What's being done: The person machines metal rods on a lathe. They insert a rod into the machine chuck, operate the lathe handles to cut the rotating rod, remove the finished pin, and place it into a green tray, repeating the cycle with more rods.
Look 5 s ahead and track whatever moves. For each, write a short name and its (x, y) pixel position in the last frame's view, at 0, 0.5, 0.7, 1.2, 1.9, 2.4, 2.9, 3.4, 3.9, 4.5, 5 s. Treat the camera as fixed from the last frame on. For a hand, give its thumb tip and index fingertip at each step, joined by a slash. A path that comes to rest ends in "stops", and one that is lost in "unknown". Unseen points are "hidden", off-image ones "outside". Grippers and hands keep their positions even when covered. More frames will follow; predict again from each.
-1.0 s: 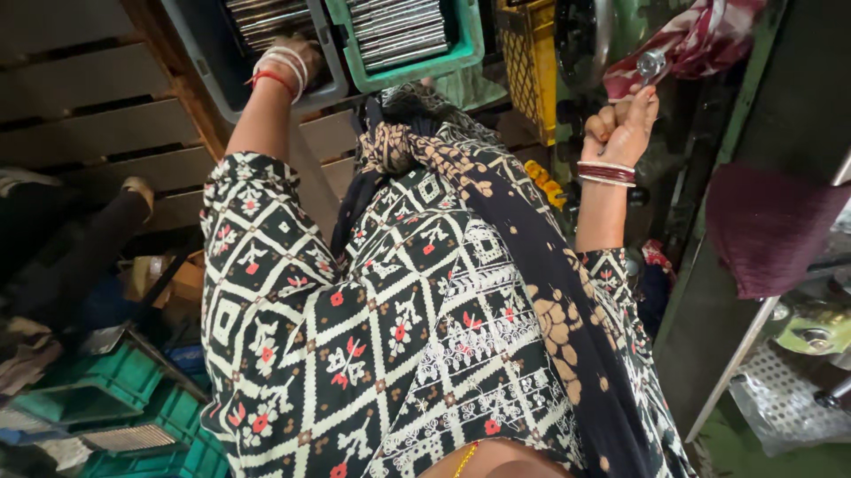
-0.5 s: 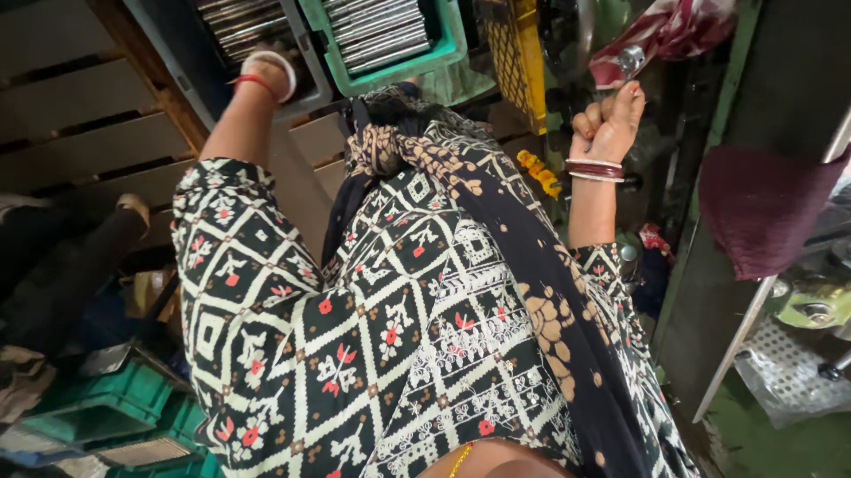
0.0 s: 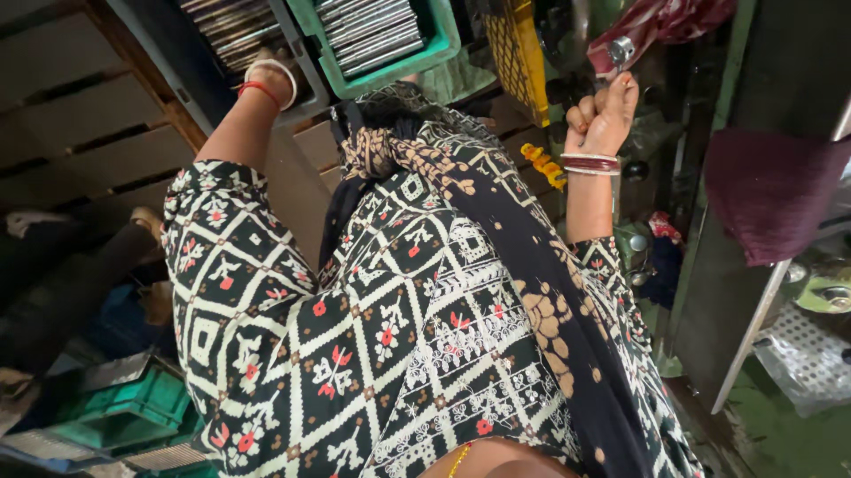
round metal clamp collar: (621, 50) (617, 56) (621, 48) (614, 36) outside (594, 8) (572, 40) (569, 113) (750, 103) outside outside
steel rod: hidden hidden hidden (259, 45) (528, 41) (536, 63) (553, 11) (587, 74) (774, 77) outside outside
small hex key: (613, 74) (609, 80) (612, 74) (610, 60) (610, 47) (609, 34) hidden hidden hidden hidden hidden
lathe lever with black knob: hidden hidden hidden hidden hidden hidden hidden hidden outside (837, 292) (828, 289)
left hand: (297, 79)/(300, 68) (224, 24)/(230, 19) (262, 21)/(264, 18) (263, 26)/outside (573, 23)/outside (605, 20)/outside (609, 62)/(604, 33) (631, 156)/(620, 131) unknown
right hand: (627, 78)/(616, 82) (620, 82)/(611, 85) (627, 74)/(615, 80) (624, 63)/(612, 69) (583, 15)/(559, 25) (622, 43)/(628, 38) (578, 59)/(556, 76) (550, 102)/(541, 106) outside (824, 322)/(831, 317) (813, 313)/(793, 304)

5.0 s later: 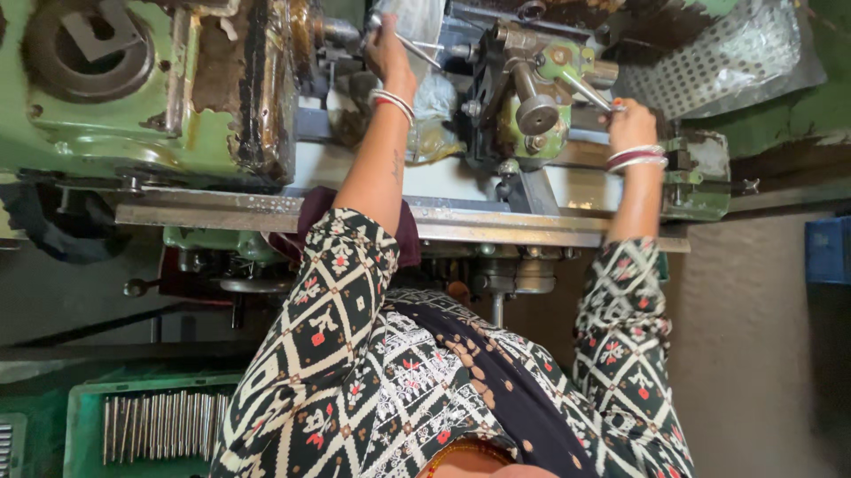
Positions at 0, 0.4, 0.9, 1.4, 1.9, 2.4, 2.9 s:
round metal clamp collar: (375, 24) (388, 36) (377, 36) (377, 38) (375, 36) (367, 37) (363, 36)
steel rod: (411, 46) (419, 62) (412, 54) (374, 58) (374, 52) (403, 45) (403, 41)
steel rod: (420, 45) (423, 89) (421, 68) (414, 79) (418, 64) (421, 55) (430, 97)
lathe lever with black knob: (588, 92) (596, 89) (600, 90) (605, 90) (606, 92) (586, 104) (597, 97)
left hand: outside/(395, 5) (395, 6)/(403, 22) (375, 10)/(390, 13) (382, 16)/(386, 30) (372, 9)/(387, 16) (374, 2)/(382, 21) (427, 23)/(427, 41)
right hand: (614, 105)/(605, 116) (624, 98)/(620, 100) (627, 101)/(625, 96) (633, 99)/(629, 95) (635, 97)/(626, 106) (610, 132)/(613, 120) (749, 217)/(754, 204)

